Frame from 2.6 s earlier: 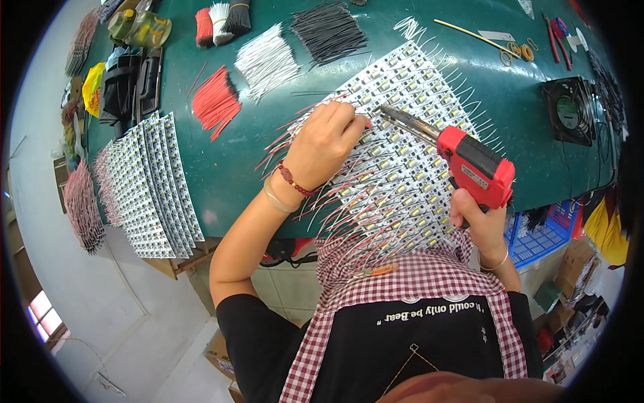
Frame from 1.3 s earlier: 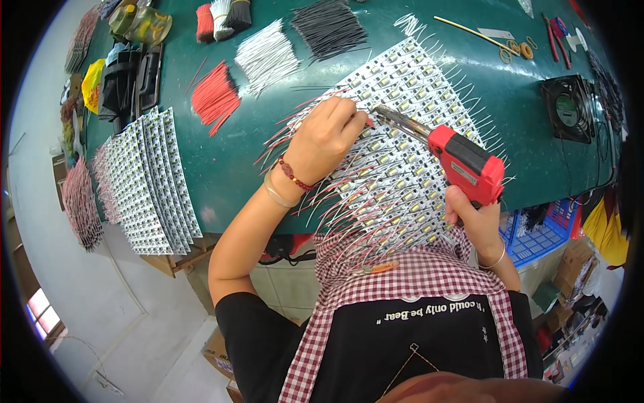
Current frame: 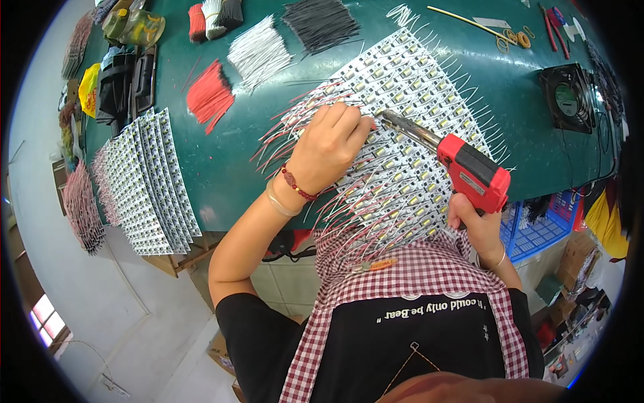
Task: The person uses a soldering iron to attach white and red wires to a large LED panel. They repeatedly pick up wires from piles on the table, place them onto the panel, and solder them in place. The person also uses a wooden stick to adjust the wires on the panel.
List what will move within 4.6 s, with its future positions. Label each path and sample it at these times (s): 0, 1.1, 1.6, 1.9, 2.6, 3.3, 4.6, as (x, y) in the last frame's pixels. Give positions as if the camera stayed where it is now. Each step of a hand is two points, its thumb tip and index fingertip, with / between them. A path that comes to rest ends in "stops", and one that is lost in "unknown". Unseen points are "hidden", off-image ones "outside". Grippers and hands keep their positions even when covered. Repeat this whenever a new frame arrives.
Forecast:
red soldering gun: (465, 169) (482, 174) (470, 185) (466, 188) (471, 188) (480, 194) (466, 201)
small bunch of red wires: (370, 124) (371, 126) (379, 135) (379, 135) (381, 136) (390, 143) (389, 146)
left hand: (361, 134)/(368, 122) (358, 132)/(367, 123) (368, 143)/(376, 133) unknown
right hand: (457, 193)/(453, 203) (465, 201)/(463, 201) (458, 210)/(454, 198) (449, 215)/(451, 208) (454, 214)/(454, 205) (464, 220)/(462, 220) (451, 227)/(450, 228)

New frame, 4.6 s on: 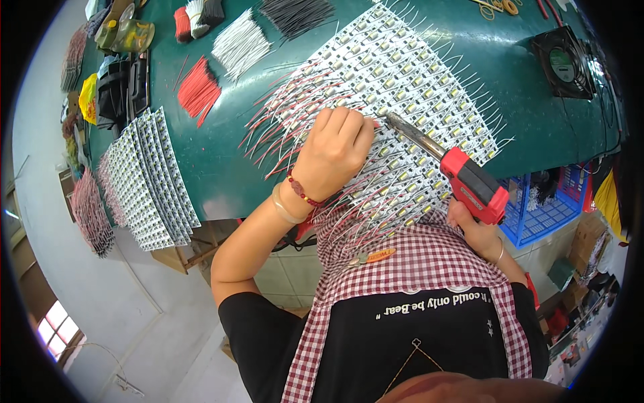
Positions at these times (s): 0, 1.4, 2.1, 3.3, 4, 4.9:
red soldering gun: (464, 178) (468, 178) (466, 191) (470, 190) (479, 169) (466, 174)
small bunch of red wires: (374, 123) (374, 123) (383, 131) (383, 132) (350, 122) (372, 128)
left hand: (363, 137)/(370, 121) (362, 130)/(363, 123) (371, 142)/(378, 131) (375, 143)/(378, 134) (336, 127)/(337, 122) (355, 131)/(362, 128)
right hand: (450, 207)/(449, 208) (454, 206)/(451, 208) (448, 218)/(448, 204) (449, 216)/(450, 201) (463, 197)/(460, 169) (453, 200)/(449, 198)

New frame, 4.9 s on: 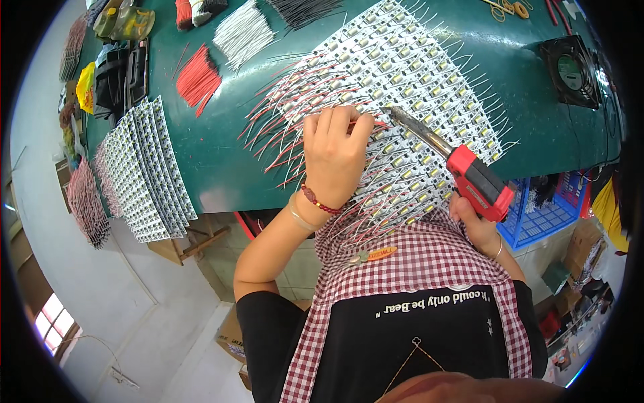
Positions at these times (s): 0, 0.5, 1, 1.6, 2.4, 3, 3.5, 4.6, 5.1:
red soldering gun: (470, 175) (470, 175) (466, 175) (483, 178) (475, 199) (476, 201) (473, 201) (475, 199) (483, 199)
small bunch of red wires: (376, 124) (378, 125) (380, 123) (377, 123) (396, 139) (398, 143) stops
left hand: (358, 126)/(366, 123) (359, 126)/(367, 123) (360, 127)/(372, 118) (361, 124)/(372, 119) (383, 151)/(391, 139) (384, 153)/(391, 142) (386, 151)/(390, 142) (377, 148)/(391, 142) (377, 147)/(391, 141)
right hand: (456, 202)/(451, 199) (457, 199)/(453, 203) (453, 198)/(453, 206) (464, 205)/(462, 178) (461, 223)/(457, 213) (463, 223)/(457, 223) (461, 223)/(457, 225) (460, 223)/(458, 215) (466, 225)/(462, 202)

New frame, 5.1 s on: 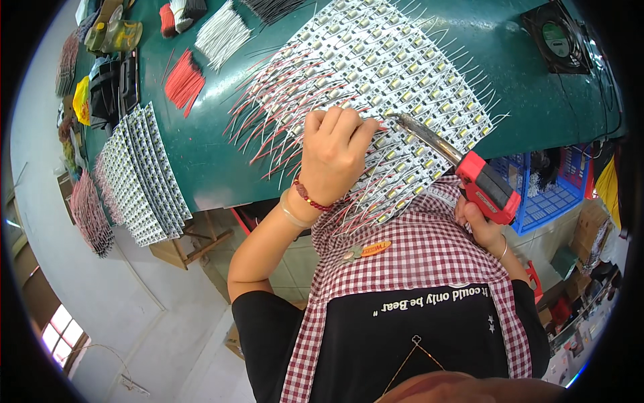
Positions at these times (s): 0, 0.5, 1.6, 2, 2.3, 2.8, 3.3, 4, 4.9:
red soldering gun: (479, 180) (485, 182) (476, 193) (481, 190) (482, 192) (474, 199) stops
small bunch of red wires: (379, 128) (366, 141) (387, 137) (385, 136) (385, 135) hidden hidden hidden hidden
left hand: (360, 131)/(374, 125) (347, 149)/(361, 134) (373, 149)/(380, 137) (372, 147)/(378, 137) (371, 145)/(378, 133) (377, 155)/(386, 144) (380, 156)/(387, 143) (379, 153)/(383, 142) (382, 161)/(388, 147)
right hand: (462, 208)/(457, 185) (465, 209)/(461, 206) (457, 219)/(456, 216) (460, 217)/(455, 208) (462, 215)/(458, 218) (455, 224)/(454, 218) stops

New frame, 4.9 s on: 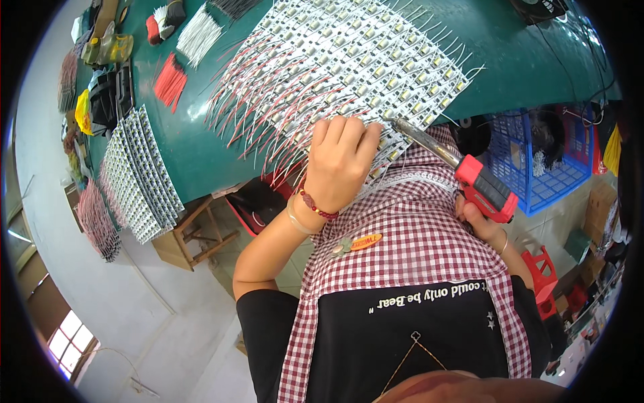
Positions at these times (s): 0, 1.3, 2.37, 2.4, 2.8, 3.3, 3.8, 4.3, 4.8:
left hand: (368, 143)/(373, 126) (362, 138)/(373, 125) (369, 144)/(383, 132) (369, 144)/(383, 132) (367, 141)/(382, 130) (368, 140)/(383, 130) (368, 140)/(382, 130) (375, 147)/(388, 138) (375, 146)/(387, 136)

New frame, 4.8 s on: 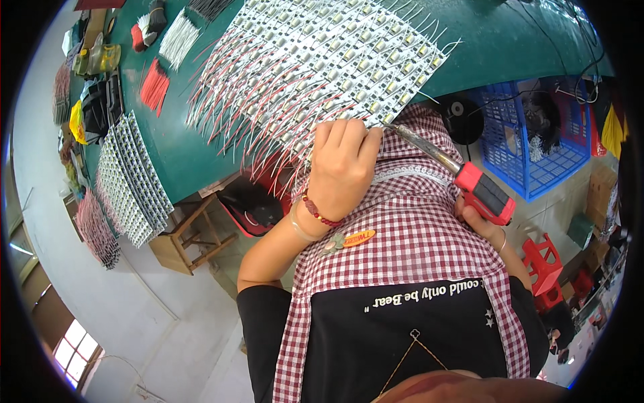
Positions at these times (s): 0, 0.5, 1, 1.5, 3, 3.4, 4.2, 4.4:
red soldering gun: (477, 186) (490, 181) (505, 41) (514, 80) (526, 62) (523, 63) stops
large LED panel with wires: (323, 63) (324, 64) (313, 64) (319, 89) (327, 102) stops
wooden stick: hidden hidden outside outside (214, 34) (218, 31) (240, 25) (236, 26)
left hand: (365, 141)/(377, 131) (371, 146)/(381, 134) (364, 153)/(374, 138) (351, 86)/(355, 70) (199, 36)/(201, 34) (199, 36)/(201, 32) (217, 23)/(222, 20) (216, 22)/(220, 21)
right hand: (457, 214)/(458, 207) (473, 208)/(464, 194) (509, 61)/(478, 41) (519, 99)/(493, 84) (537, 89)/(511, 71) (535, 87)/(511, 71) (529, 87)/(504, 72) (527, 87)/(503, 73)

